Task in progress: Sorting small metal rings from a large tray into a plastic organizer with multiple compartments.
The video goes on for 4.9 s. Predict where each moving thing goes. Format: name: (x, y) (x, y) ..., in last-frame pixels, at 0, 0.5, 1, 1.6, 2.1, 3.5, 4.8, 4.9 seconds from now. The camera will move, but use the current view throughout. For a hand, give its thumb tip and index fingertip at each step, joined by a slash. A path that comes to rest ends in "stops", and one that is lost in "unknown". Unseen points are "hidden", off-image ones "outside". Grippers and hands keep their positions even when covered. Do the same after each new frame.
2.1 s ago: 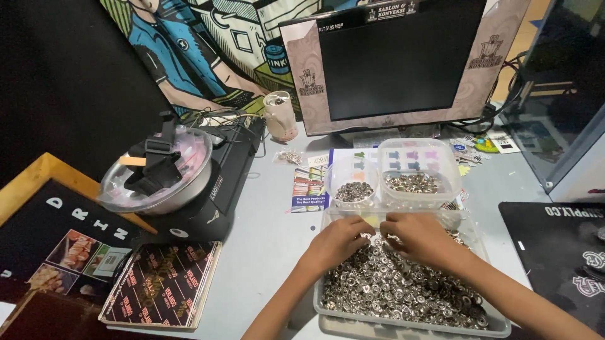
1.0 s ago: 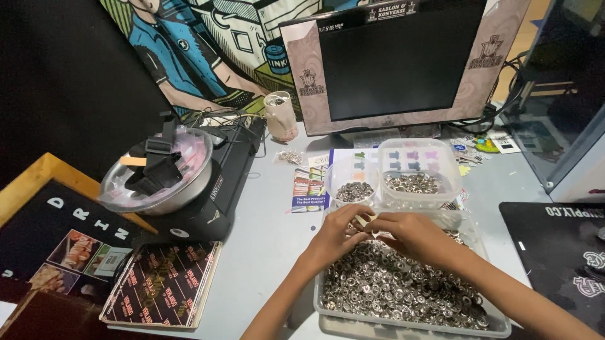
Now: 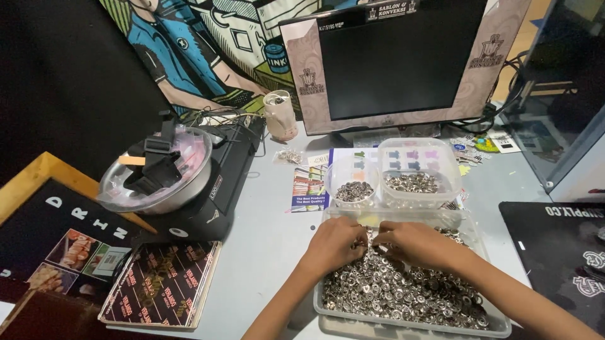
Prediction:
left hand: (361, 250)/(360, 243) (361, 251)/(362, 244) (360, 247)/(361, 241) (361, 246)/(361, 241) (357, 246)/(361, 246) (366, 230)/(365, 218) (363, 252)/(367, 243) (362, 252)/(365, 242)
right hand: (392, 253)/(376, 247) (394, 253)/(382, 246) (397, 259)/(388, 255) (386, 238)/(373, 225) (398, 205)/(388, 201) (378, 232)/(372, 230) (413, 322)/(378, 313) (408, 312)/(394, 303)

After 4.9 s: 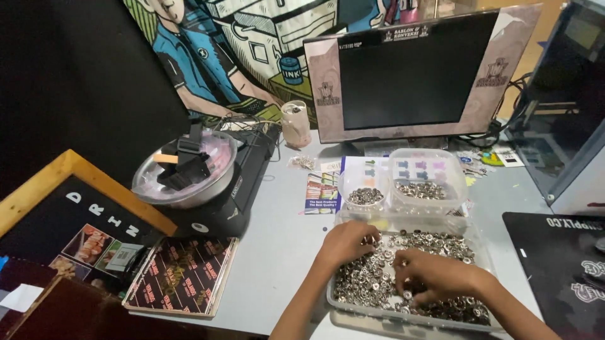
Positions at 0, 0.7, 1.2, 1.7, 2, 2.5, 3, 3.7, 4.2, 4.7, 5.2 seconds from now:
left hand: (373, 251)/(376, 242) (369, 249)/(376, 244) (380, 242)/(382, 238) (389, 251)/(395, 239) (387, 243)/(390, 235) (361, 193)/(359, 189) (377, 201)/(379, 197) (378, 205)/(381, 204) (382, 210)/(384, 208) (387, 230)/(389, 221) (388, 237)/(388, 229)
right hand: (416, 306)/(402, 297) (414, 242)/(404, 236) (411, 247)/(395, 241) (401, 245)/(394, 237) (401, 244)/(393, 239) (405, 258)/(396, 251) (399, 259)/(391, 250) (410, 246)/(405, 241) (411, 277)/(412, 279) (404, 234)/(400, 232) (411, 237)/(402, 230)

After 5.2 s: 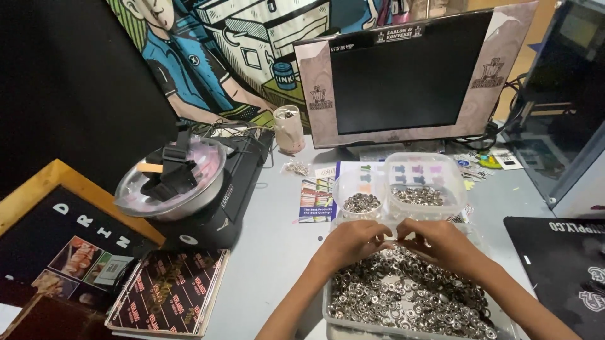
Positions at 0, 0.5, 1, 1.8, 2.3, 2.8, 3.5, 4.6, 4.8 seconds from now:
left hand: (385, 246)/(384, 238) (367, 212)/(365, 210) (375, 221)/(376, 211) (384, 249)/(382, 241) (388, 248)/(386, 244) (352, 204)/(350, 202) (380, 241)/(379, 237) (383, 249)/(375, 247) (378, 253)/(375, 248)
right hand: (410, 246)/(400, 239) (404, 249)/(397, 240) (412, 269)/(409, 270) (398, 253)/(392, 246) (401, 249)/(395, 244) (403, 262)/(392, 249) (407, 261)/(400, 251) (422, 216)/(413, 204) (426, 213)/(418, 207)

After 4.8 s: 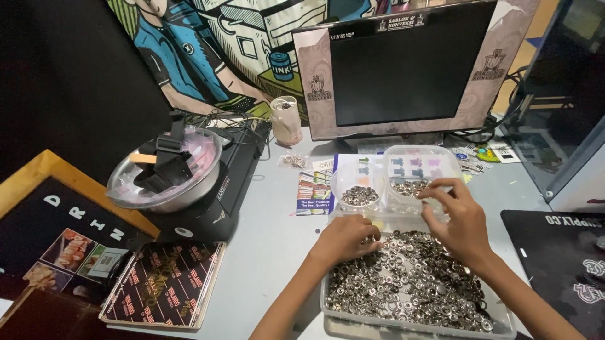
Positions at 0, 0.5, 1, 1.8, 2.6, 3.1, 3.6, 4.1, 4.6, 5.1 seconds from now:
left hand: (378, 245)/(373, 241) (376, 247)/(371, 240) (368, 250)/(371, 247) (381, 244)/(386, 237) (383, 245)/(387, 237) (376, 247)/(383, 242) (382, 250)/(385, 244) (385, 242)/(382, 237) (352, 195)/(349, 195) (356, 198)/(352, 190)
right hand: (427, 206)/(419, 200) (432, 268)/(450, 268) (389, 265)/(382, 259) (395, 246)/(385, 230) (396, 241)/(385, 246) (402, 268)/(393, 256) (397, 244)/(389, 240) (392, 244)/(388, 242) (399, 256)/(392, 247) (397, 282)/(374, 264)

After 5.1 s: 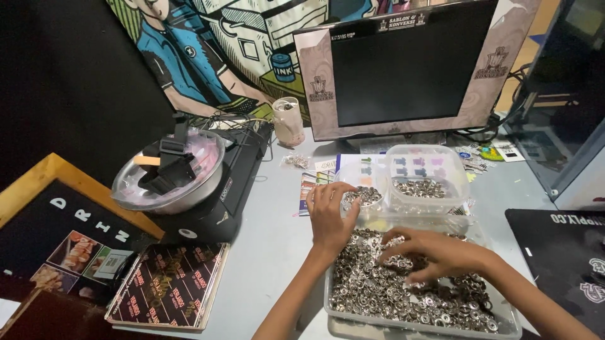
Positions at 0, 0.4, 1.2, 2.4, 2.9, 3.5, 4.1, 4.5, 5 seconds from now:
left hand: (359, 199)/(355, 190) (365, 206)/(368, 203) (382, 231)/(383, 230) (386, 242)/(388, 238) (368, 216)/(367, 202) (355, 209)/(364, 193) (346, 206)/(359, 194) (356, 208)/(364, 200) (367, 218)/(377, 215)
right hand: (400, 283)/(378, 265) (414, 252)/(409, 245) (411, 244)/(390, 225) (400, 243)/(395, 236) (436, 197)/(429, 188) (420, 203)/(423, 199) (369, 302)/(347, 271) (398, 254)/(384, 253) (364, 302)/(353, 279)

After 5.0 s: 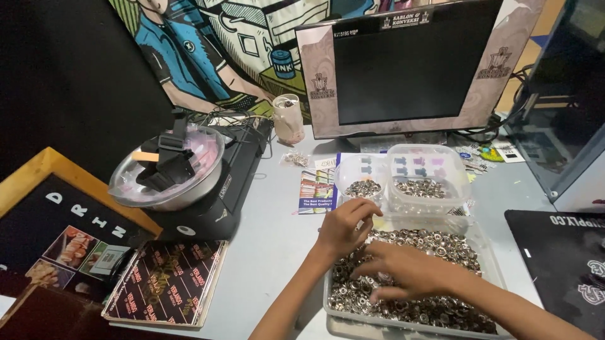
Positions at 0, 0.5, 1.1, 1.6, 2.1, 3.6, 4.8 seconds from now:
left hand: (368, 217)/(379, 214) (373, 223)/(380, 221) (375, 236)/(380, 227) (374, 232)/(379, 226) (375, 229)/(378, 224) (352, 199)/(351, 196) (376, 218)/(380, 213)
right hand: (365, 301)/(353, 278) (385, 285)/(375, 273) (392, 241)/(390, 236) (392, 240)/(392, 237) (392, 234)/(388, 231) (391, 245)/(379, 237) (386, 280)/(386, 288)

